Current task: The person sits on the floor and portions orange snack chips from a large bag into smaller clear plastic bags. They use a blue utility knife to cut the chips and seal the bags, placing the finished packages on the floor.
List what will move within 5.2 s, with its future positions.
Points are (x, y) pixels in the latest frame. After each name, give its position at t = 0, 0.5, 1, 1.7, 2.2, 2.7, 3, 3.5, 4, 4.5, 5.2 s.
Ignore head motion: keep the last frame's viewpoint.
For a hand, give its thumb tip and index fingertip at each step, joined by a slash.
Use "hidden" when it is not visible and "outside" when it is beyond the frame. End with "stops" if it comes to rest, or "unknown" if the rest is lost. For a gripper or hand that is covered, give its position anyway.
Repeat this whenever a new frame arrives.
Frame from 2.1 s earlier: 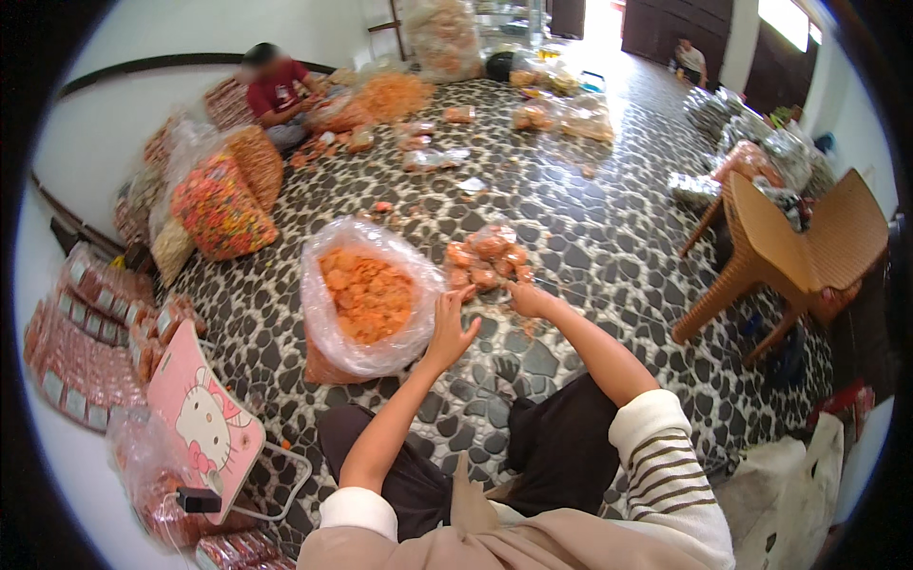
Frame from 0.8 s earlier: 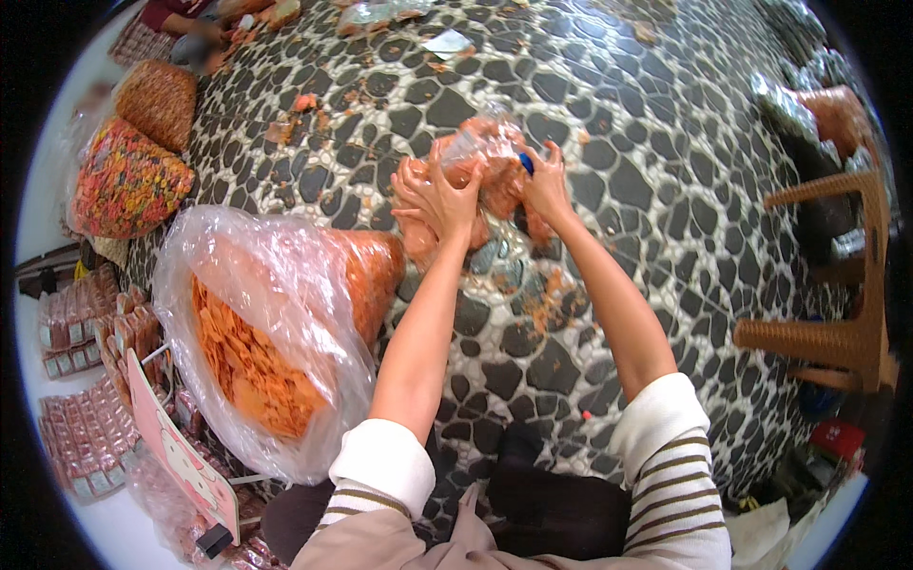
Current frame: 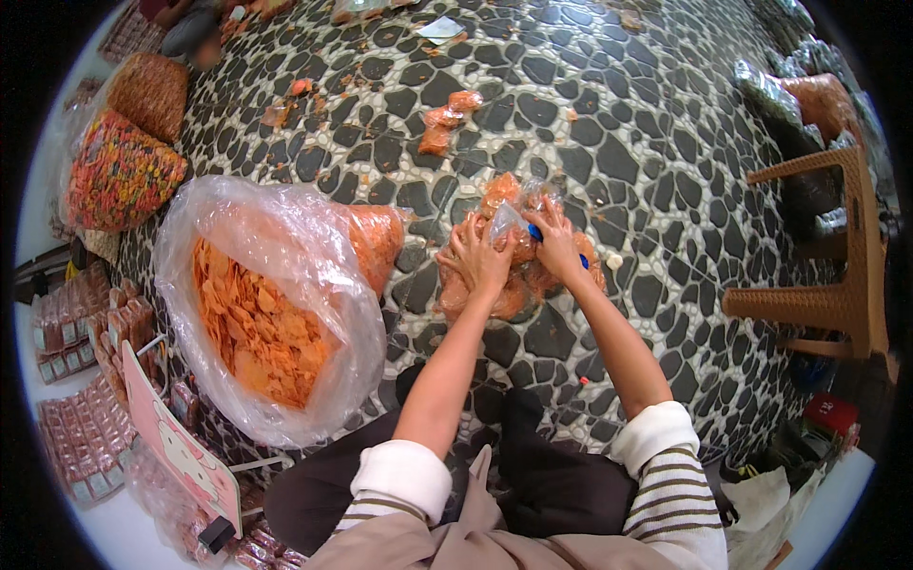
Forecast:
blue utility knife: (553, 245) (574, 271) (585, 229) (600, 247) (577, 299) (660, 263) (687, 256) (499, 142) (491, 133) (550, 213) (518, 283)
clear plastic bag with green label: (516, 224) (523, 239) (543, 227) (543, 217) (532, 251) (594, 217) (655, 200) (649, 243) stops
bunch of small orange chip packets: (448, 121) (448, 121) (448, 121) (448, 121) (448, 121) (448, 121) (448, 121) (448, 121) (455, 134) (519, 193) (524, 206)
left hand: (512, 237)/(490, 223) (477, 230)/(487, 230) (533, 257)/(512, 230) (477, 215)/(513, 211) (502, 212)/(484, 188) (515, 209)/(495, 191) (513, 239)/(502, 223) (468, 165)/(454, 148) (458, 153)/(451, 134) (507, 194)/(510, 179) (475, 295)/(446, 287)
right hand: (541, 240)/(525, 212) (554, 239)/(565, 230) (576, 219)/(580, 220) (603, 214)/(594, 211) (585, 237)/(570, 244) (640, 231)/(651, 216) (657, 237)/(680, 218) (495, 145)/(494, 136) (471, 135)/(458, 115) (534, 187)/(530, 169) (507, 298)/(506, 266)

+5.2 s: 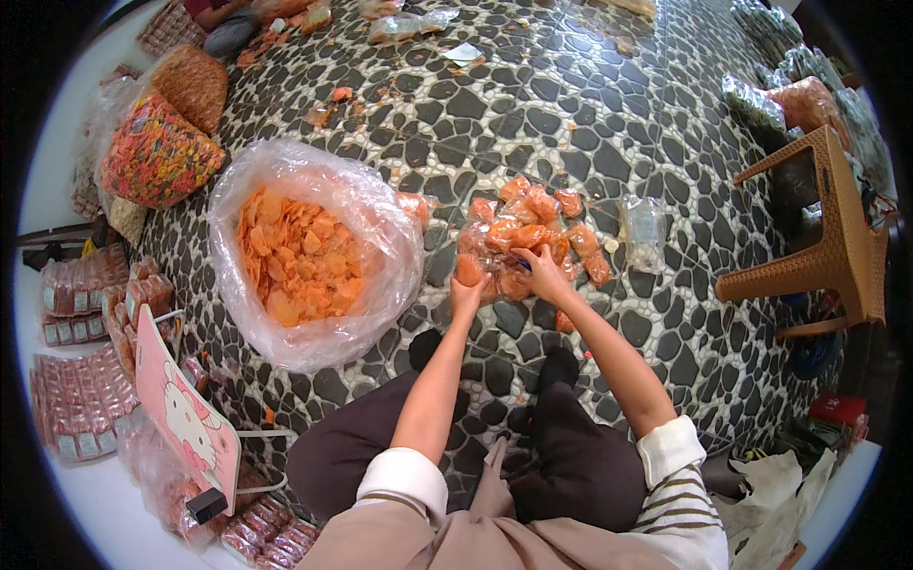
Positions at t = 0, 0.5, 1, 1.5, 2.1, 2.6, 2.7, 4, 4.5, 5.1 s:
blue utility knife: (526, 264) (549, 279) (542, 279) (577, 228) (602, 255) (590, 268) (587, 268) (590, 284) (586, 267) (551, 293)
clear plastic outer bag: (494, 271) (498, 271) (498, 282) (519, 250) (551, 217) (540, 249) (540, 248) (540, 235) (543, 241) (531, 231)
left hand: (489, 277)/(462, 273) (485, 275)/(458, 250) (490, 261)/(484, 253) (481, 250)/(477, 250) (508, 212)/(513, 210) (517, 230)/(508, 215) (513, 228)/(510, 220) (506, 202)/(503, 202) (509, 210)/(508, 208) (496, 223)/(497, 218)
right hand: (517, 277)/(516, 248) (525, 265)/(533, 256) (516, 261)/(526, 257) (567, 227)/(575, 233) (596, 221)/(594, 211) (574, 240)/(577, 235) (575, 236)/(575, 234) (570, 243)/(572, 248) (571, 234)/(573, 239) (542, 259)/(549, 256)

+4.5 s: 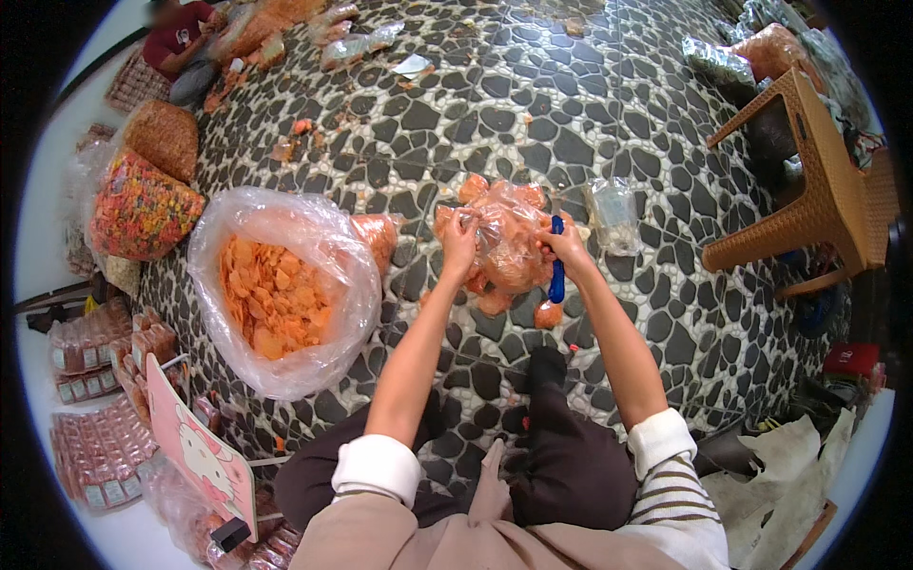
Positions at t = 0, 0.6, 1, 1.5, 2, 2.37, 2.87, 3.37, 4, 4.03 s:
blue utility knife: (556, 261) (529, 291) (542, 282) (584, 256) (572, 248) (584, 246) (560, 286) (561, 289) (568, 295) (569, 294)
clear plastic outer bag: (506, 242) (498, 233) (528, 226) (513, 218) (512, 233) (519, 252) (510, 255) (511, 263) (534, 293) (535, 292)
left hand: (470, 216)/(468, 214) (462, 229)/(462, 225) (491, 201)/(494, 200) (475, 235)/(478, 240) (491, 265)/(492, 273) (498, 266)/(500, 270) (485, 277)/(482, 275) (472, 264)/(482, 262) (523, 286)/(524, 260) (525, 284)/(524, 257)
right hand: (536, 229)/(539, 234) (514, 258)/(522, 254) (556, 229)/(542, 236) (552, 203)/(553, 212) (529, 214)/(542, 221) (552, 224)/(556, 223) (539, 268)/(543, 262) (544, 250)/(548, 252) (547, 272)/(543, 269) (547, 271)/(543, 267)

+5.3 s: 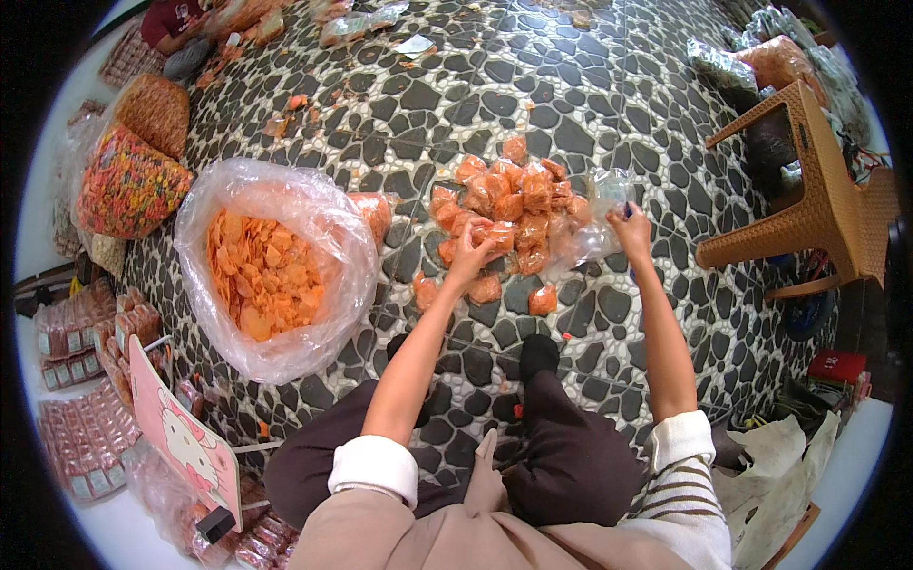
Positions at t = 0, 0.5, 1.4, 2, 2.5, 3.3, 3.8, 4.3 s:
blue utility knife: (626, 212) (592, 309) (491, 248) (287, 292) (276, 267) (261, 232) (274, 223) (312, 248)
clear plastic outer bag: (582, 242) (615, 259) stops
small orange chip packet: (494, 237) (443, 306) (410, 212) (231, 272) (214, 277) (235, 264) (250, 255) (257, 261)
left hand: (496, 239)/(490, 224) (451, 287)/(414, 278) (408, 192)/(390, 195) (223, 262)/(229, 250) (198, 278)/(205, 267) (244, 274)/(224, 260) (260, 291)/(247, 272) (241, 269)/(245, 268)
right hand: (601, 215)/(620, 208) (545, 292)/(557, 262) (424, 239)/(450, 217) (248, 281)/(258, 261) (262, 295)/(276, 279) (254, 248)/(259, 232) (274, 237)/(278, 225) (269, 244)/(274, 236)

